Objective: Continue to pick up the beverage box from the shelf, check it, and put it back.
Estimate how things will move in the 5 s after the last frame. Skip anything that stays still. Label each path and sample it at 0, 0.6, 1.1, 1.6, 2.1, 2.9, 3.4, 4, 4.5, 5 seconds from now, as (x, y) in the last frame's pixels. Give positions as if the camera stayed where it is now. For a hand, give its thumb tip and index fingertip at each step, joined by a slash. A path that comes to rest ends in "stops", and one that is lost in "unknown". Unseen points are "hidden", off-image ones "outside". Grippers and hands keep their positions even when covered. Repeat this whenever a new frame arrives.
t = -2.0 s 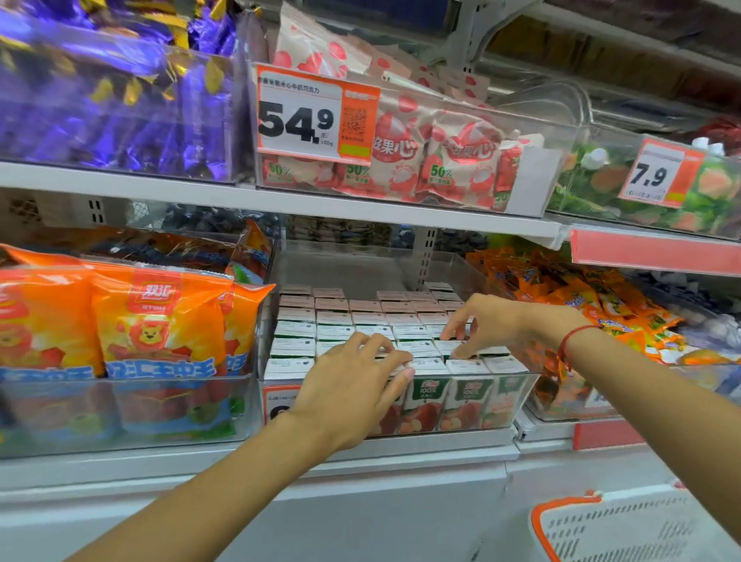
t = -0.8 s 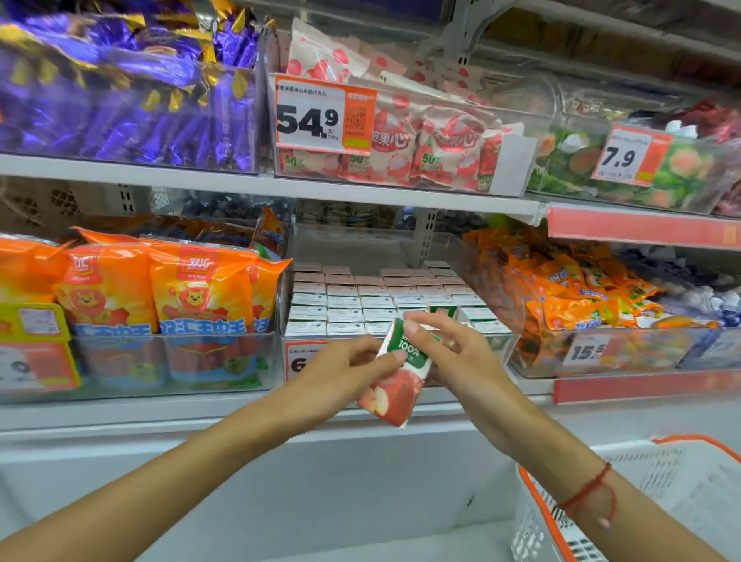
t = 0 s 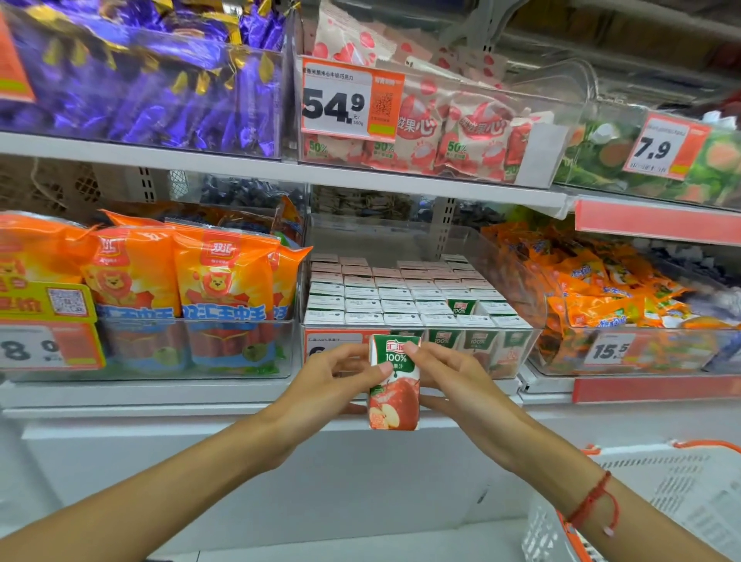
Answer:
small green and white apple juice carton: (394, 382) (384, 357) (388, 357) (396, 351) (393, 354) (393, 337) (398, 349) (387, 355) (383, 347) (405, 331)
left hand: (391, 360)/(391, 347) (390, 339)/(380, 334) (384, 337)/(390, 337) (392, 334)/(395, 334) (385, 338)/(385, 334) (409, 367)/(389, 297) (403, 383)/(404, 314) (375, 318)/(380, 337) (377, 322)/(366, 318) (398, 341)/(383, 304)
right hand: (403, 345)/(386, 345) (377, 385)/(391, 352) (399, 380)/(390, 363) (397, 387)/(402, 356) (418, 368)/(397, 361) (417, 355)/(397, 343) (429, 347)/(409, 354) (408, 348)/(390, 336) (413, 350)/(392, 343) (405, 367)/(420, 306)

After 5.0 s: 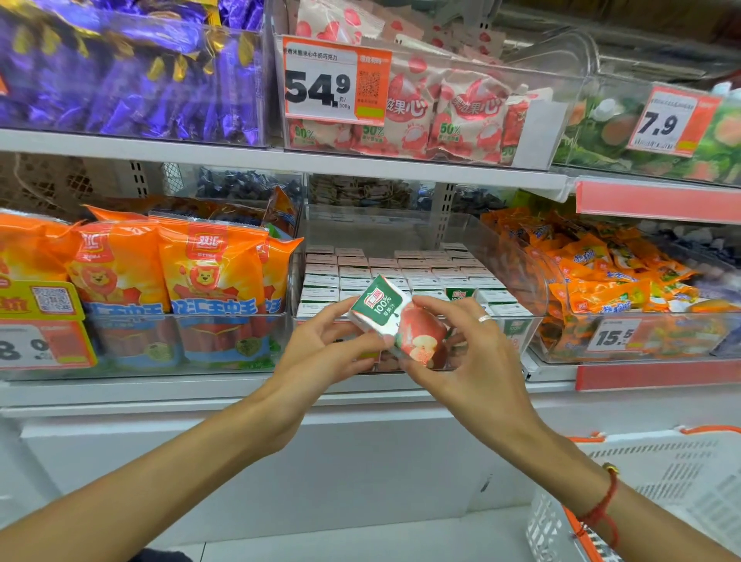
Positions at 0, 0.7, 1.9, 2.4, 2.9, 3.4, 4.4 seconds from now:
small green and white apple juice carton: (397, 321) (398, 323) (469, 296) stops
small green and white apple juice carton: (460, 290) (460, 290) (460, 290) (460, 290) (460, 290) (455, 284) (463, 259)
left hand: (390, 332)/(375, 294) (396, 342)/(396, 287) (470, 299)/(467, 284) (440, 291)/(446, 283) (420, 297)/(426, 299) (432, 322)/(433, 293) (435, 320)/(429, 296)
right hand: (399, 357)/(413, 295) (410, 340)/(405, 295) (480, 322)/(483, 308) (489, 301)/(480, 298) (450, 295)/(454, 299) (458, 286)/(452, 280) (465, 248)/(455, 228)

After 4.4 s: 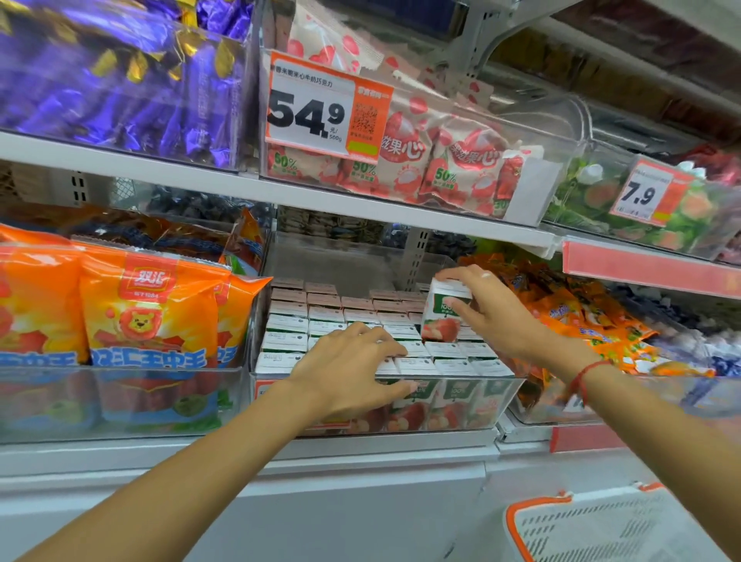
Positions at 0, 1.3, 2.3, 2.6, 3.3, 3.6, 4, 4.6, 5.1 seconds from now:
small green and white apple juice carton: (446, 309) (382, 444) (370, 448) (365, 417) (354, 410) (356, 410) (368, 425) (392, 421) (381, 413)
left hand: (415, 379)/(407, 347) (374, 425)/(374, 395) (367, 405)/(373, 404) (353, 381)/(373, 388) (359, 389)/(356, 386) (348, 394)/(343, 393) (384, 418)/(365, 388) (391, 445)/(398, 366) (385, 459)/(382, 372)
right hand: (447, 297)/(438, 275) (399, 403)/(385, 392) (389, 412)/(378, 435) (369, 460)/(360, 418) (375, 434)/(363, 406) (363, 445)/(371, 404) (342, 498)/(376, 414) (419, 406)/(389, 400) (419, 415)/(403, 383)

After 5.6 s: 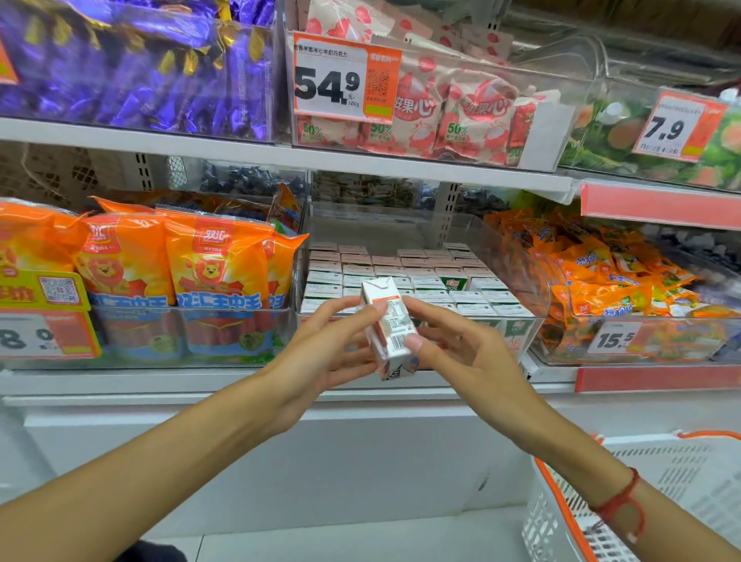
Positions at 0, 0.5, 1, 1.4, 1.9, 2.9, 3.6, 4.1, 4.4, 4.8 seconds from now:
small green and white apple juice carton: (389, 328) (402, 359) (402, 319) (399, 322) (404, 322) (456, 267) (458, 287) stops
left hand: (388, 305)/(378, 296) (396, 322)/(397, 353) (393, 309)/(381, 287) (399, 324)/(387, 299) (402, 341)/(400, 289) (452, 271)/(453, 240) (455, 283)/(460, 278) (415, 299)/(409, 300) stops
right hand: (406, 341)/(396, 294) (421, 322)/(400, 336) (407, 336)/(410, 318) (403, 358)/(423, 317) (421, 339)/(417, 299) (469, 308)/(464, 297) (469, 309)/(463, 297) (457, 267)/(450, 260) (447, 274)/(443, 271) (444, 279)/(439, 269)

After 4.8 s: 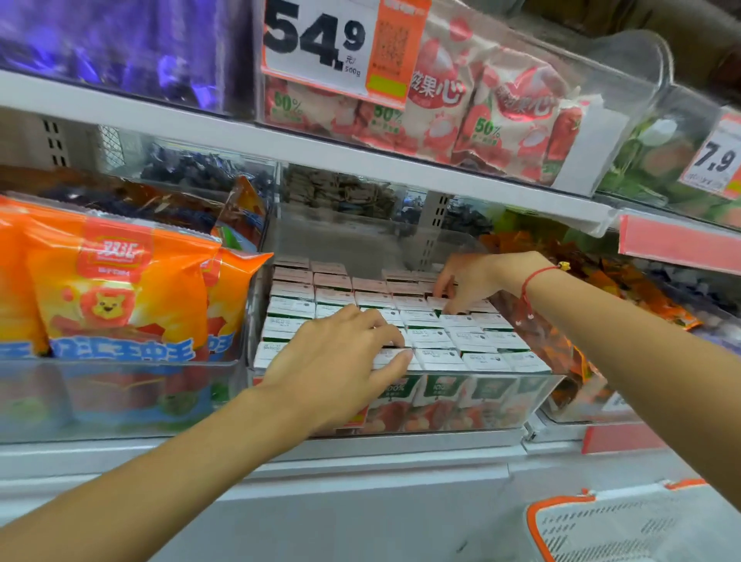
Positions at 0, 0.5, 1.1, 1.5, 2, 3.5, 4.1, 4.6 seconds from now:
small green and white apple juice carton: (447, 306) (491, 284) (464, 474) (441, 459) (434, 434) (457, 451) (437, 430) (427, 433)
left hand: (411, 347)/(403, 339) (411, 350)/(400, 340) (441, 421)/(449, 407) (413, 408)/(407, 383) (406, 391)/(409, 366) (426, 382)/(433, 365) (392, 375)/(399, 351) (411, 373)/(416, 382)
right hand: (438, 310)/(431, 296) (495, 285)/(502, 251) (448, 377)/(434, 363) (448, 395)/(429, 391) (424, 437)/(428, 367) (427, 463)/(414, 414) (440, 446)/(415, 408) (389, 445)/(421, 401)

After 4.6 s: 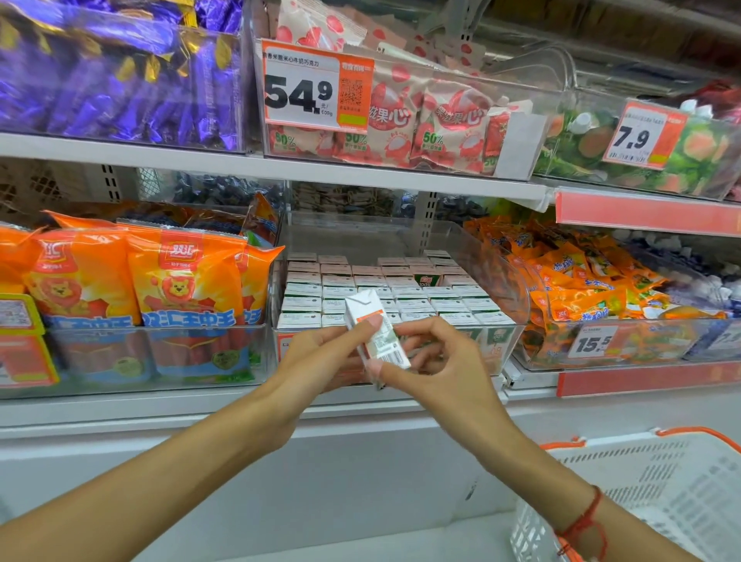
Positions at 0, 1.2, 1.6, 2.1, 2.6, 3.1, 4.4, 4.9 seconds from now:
small green and white apple juice carton: (377, 335) (379, 327) (390, 349) (383, 324) (407, 311) (393, 260) (433, 281) (433, 282)
left hand: (381, 316)/(390, 326) (381, 316)/(362, 279) (381, 313)/(391, 355) (388, 314)/(373, 296) (405, 332)/(395, 280) (382, 264)/(374, 256) (430, 278)/(435, 277) (429, 276)/(421, 268)
right hand: (368, 364)/(390, 335) (405, 357)/(388, 317) (415, 334)/(401, 343) (410, 344)/(396, 319) (415, 349)/(420, 303) (444, 316)/(453, 277) (457, 307)/(440, 303) (461, 300)/(443, 301)

